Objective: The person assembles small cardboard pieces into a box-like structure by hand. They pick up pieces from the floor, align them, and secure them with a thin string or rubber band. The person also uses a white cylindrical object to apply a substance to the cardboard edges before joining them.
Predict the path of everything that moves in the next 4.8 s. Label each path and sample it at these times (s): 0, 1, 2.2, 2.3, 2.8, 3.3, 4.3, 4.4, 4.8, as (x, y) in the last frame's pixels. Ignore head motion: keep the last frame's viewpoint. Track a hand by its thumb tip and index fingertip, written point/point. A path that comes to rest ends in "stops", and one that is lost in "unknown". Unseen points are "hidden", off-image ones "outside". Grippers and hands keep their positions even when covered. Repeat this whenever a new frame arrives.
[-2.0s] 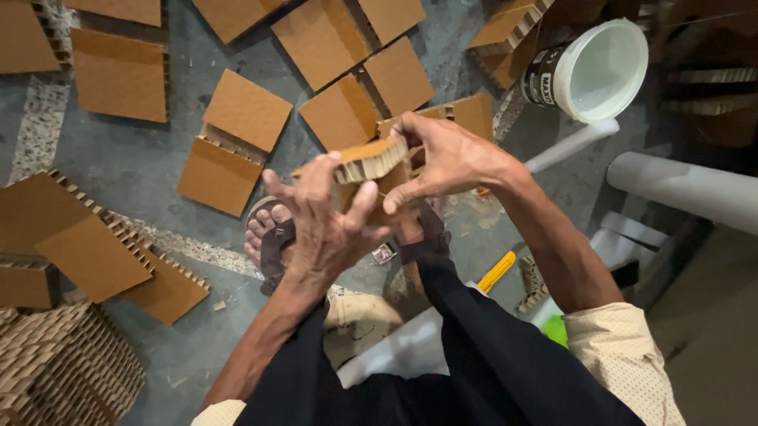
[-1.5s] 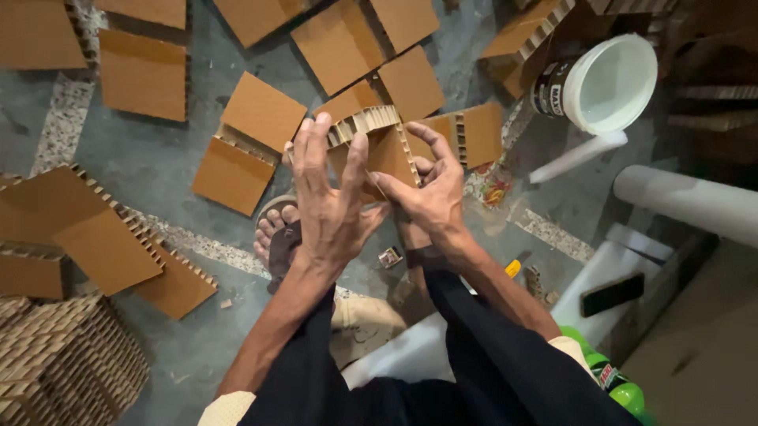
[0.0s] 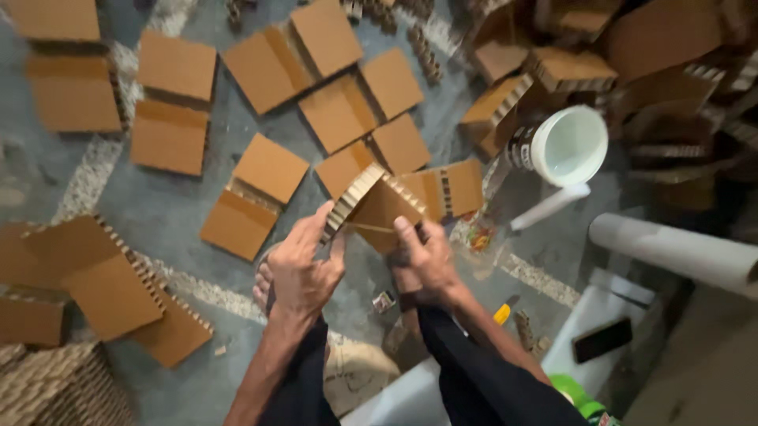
hinged honeycomb cardboard piece: (377, 207) (405, 192) hidden hidden hidden hidden hidden hidden hidden
hinged honeycomb cardboard piece: (255, 196) (255, 196) (319, 188) (331, 194) (335, 202) (336, 224) (347, 207) (349, 206) (346, 212)
left hand: (342, 232)/(329, 203) (297, 233)/(285, 223) (280, 251)/(273, 214) (277, 246)/(275, 208) (311, 206)/(292, 191) (322, 229)/(311, 222) (352, 213)/(322, 204) (352, 211)/(323, 204) (352, 222)/(322, 211)
right hand: (399, 223)/(396, 227) (437, 200)/(442, 205) (364, 207)/(342, 170) (367, 203)/(354, 177) (358, 237)/(364, 200) (350, 249)/(354, 200) (363, 226)/(355, 200) (365, 213)/(349, 210) (452, 208)/(454, 202)

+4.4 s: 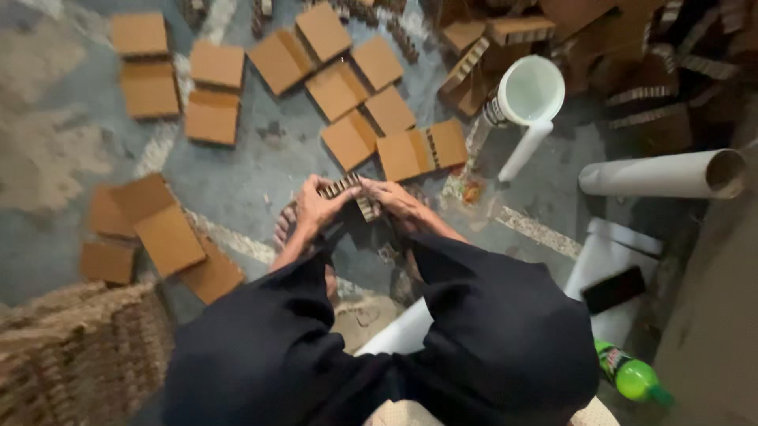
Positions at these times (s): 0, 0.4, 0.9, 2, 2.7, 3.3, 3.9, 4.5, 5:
hinged honeycomb cardboard piece: (351, 191) (349, 197) (348, 202) (352, 201) (360, 211) (346, 200) (356, 193) (349, 183) (346, 188)
yellow-green rubber band: hidden hidden hidden (468, 195) (355, 197) (338, 206) (350, 218) (351, 200) (349, 203)
left hand: (353, 192)/(329, 191) (354, 200)/(328, 197) (350, 204)/(327, 200) (354, 203)/(330, 195) (363, 205)/(362, 198) (288, 203)/(311, 184) (325, 207)/(325, 192) (341, 202)/(330, 176) (337, 200)/(332, 195)
right hand: (363, 188)/(351, 192) (443, 188)/(445, 185) (474, 208)/(476, 201) (473, 200)/(475, 190) (364, 200)/(357, 176) (390, 214)/(375, 184) (371, 229)/(370, 196) (361, 198)/(367, 180) (360, 200)/(363, 194)

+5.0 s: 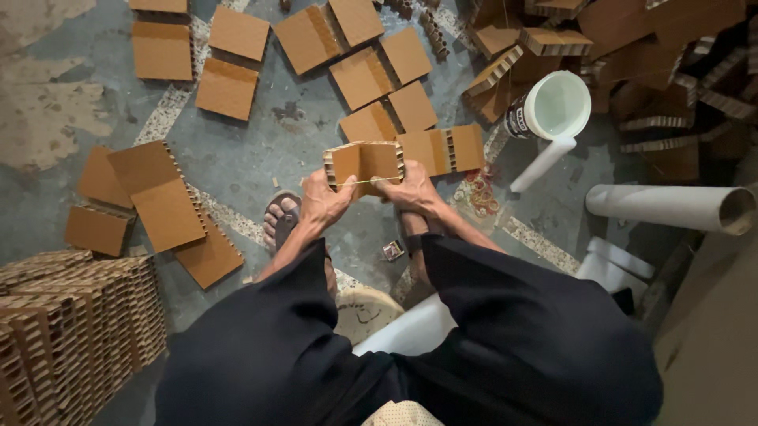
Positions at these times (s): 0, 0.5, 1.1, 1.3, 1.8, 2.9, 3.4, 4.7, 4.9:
hinged honeycomb cardboard piece: (233, 62) (233, 62) (251, 54) (303, 86) (342, 167) (352, 182) (349, 185) (352, 186) (348, 174)
yellow-green rubber band: hidden hidden hidden hidden hidden (480, 178) (439, 184) (345, 213) (354, 199)
left hand: (354, 177)/(349, 172) (260, 115)/(211, 91) (244, 100)/(219, 86) (257, 142)/(265, 114) (329, 179)/(327, 163) (354, 190)/(333, 175) (355, 192)/(328, 167) (323, 209)/(331, 181) (333, 191)/(323, 191)
right hand: (377, 179)/(380, 174) (582, 35)/(568, 14) (395, 163)/(387, 147) (364, 136)/(347, 87) (361, 201)/(358, 165) (479, 184)/(481, 179) (445, 188)/(447, 177) (373, 219)/(363, 173) (377, 211)/(367, 174)

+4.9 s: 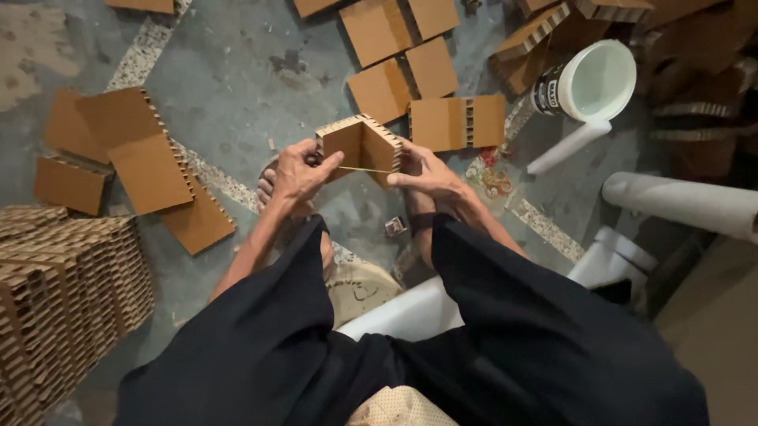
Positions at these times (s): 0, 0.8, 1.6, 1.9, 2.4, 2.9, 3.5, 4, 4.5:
hinged honeycomb cardboard piece: (360, 146) (517, 40) hidden hidden hidden hidden hidden hidden hidden
hinged honeycomb cardboard piece: (457, 123) (457, 123) (452, 128) (430, 162) (375, 151) (372, 162) stops
pink rubber band: hidden hidden hidden hidden hidden hidden hidden (385, 154) (354, 167)
left hand: (338, 158)/(327, 157) (346, 179)/(337, 160) (367, 173)/(355, 148) (378, 184)/(371, 130) (351, 158)/(346, 148) (380, 176)/(350, 156) (381, 180)/(350, 152) (384, 173)/(372, 145) (300, 171)/(324, 124)
right hand: (387, 186)/(378, 142) (515, 78)/(508, 77) (472, 139)/(494, 124) (463, 174)/(458, 137) (402, 187)/(397, 149) (432, 163)/(424, 147) (459, 150)/(461, 146) (394, 153)/(395, 154) (409, 186)/(399, 150)

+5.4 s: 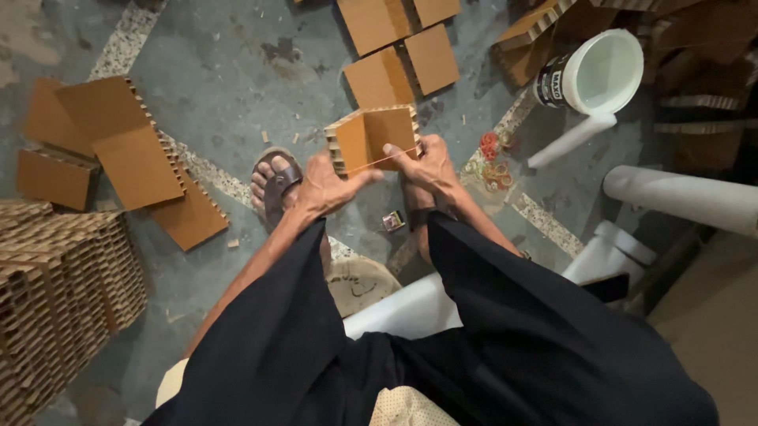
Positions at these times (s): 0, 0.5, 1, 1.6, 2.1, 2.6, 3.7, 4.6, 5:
hinged honeycomb cardboard piece: outside outside outside outside outside (359, 74) (369, 140) stops
left hand: (371, 168)/(354, 154) (361, 154)/(353, 154) (367, 158)/(354, 159) outside outside (325, 106)/(331, 77) (367, 149)/(354, 127) (372, 148)/(356, 127) (374, 150)/(359, 128)
right hand: (389, 150)/(394, 154) (387, 147)/(395, 153) (394, 142)/(401, 144) (481, 49)/(477, 36) (416, 74)/(413, 52) (381, 120)/(382, 102) (372, 178)/(371, 114) (503, 140)/(505, 134) (491, 139)/(496, 136)

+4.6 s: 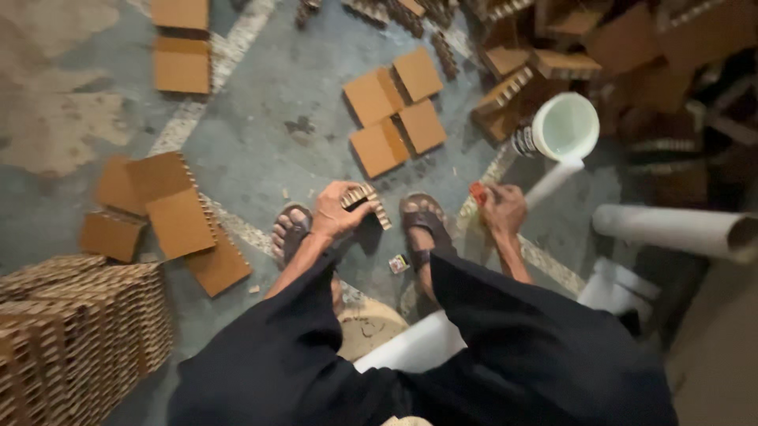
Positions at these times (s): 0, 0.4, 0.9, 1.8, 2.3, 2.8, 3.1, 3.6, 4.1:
hinged honeycomb cardboard piece: (366, 201) (368, 199) (366, 204) (364, 198) (367, 192) (383, 188) (383, 194) hidden hidden
hinged honeycomb cardboard piece: (398, 138) (398, 138) (398, 138) (398, 138) (398, 138) (398, 138) (398, 138) (391, 139) (390, 157)
thin pale rubber band: hidden (474, 193) (413, 189) (360, 177) (370, 190) (379, 203) (382, 203) hidden hidden
left hand: (374, 204)/(359, 188) (376, 205)/(361, 189) (375, 210)/(347, 171) (310, 183)/(320, 175) (344, 210)/(345, 192) (367, 204)/(356, 184) (371, 212)/(357, 187) (368, 168)/(345, 135) (368, 171)/(353, 151)
right hand: (491, 191)/(492, 187) (478, 191)/(483, 188) (413, 186)/(413, 181) (410, 201)/(397, 179) (388, 228)/(383, 191) (388, 199)/(390, 194) (391, 199)/(398, 198) (463, 104)/(468, 92) (413, 161)/(425, 135)

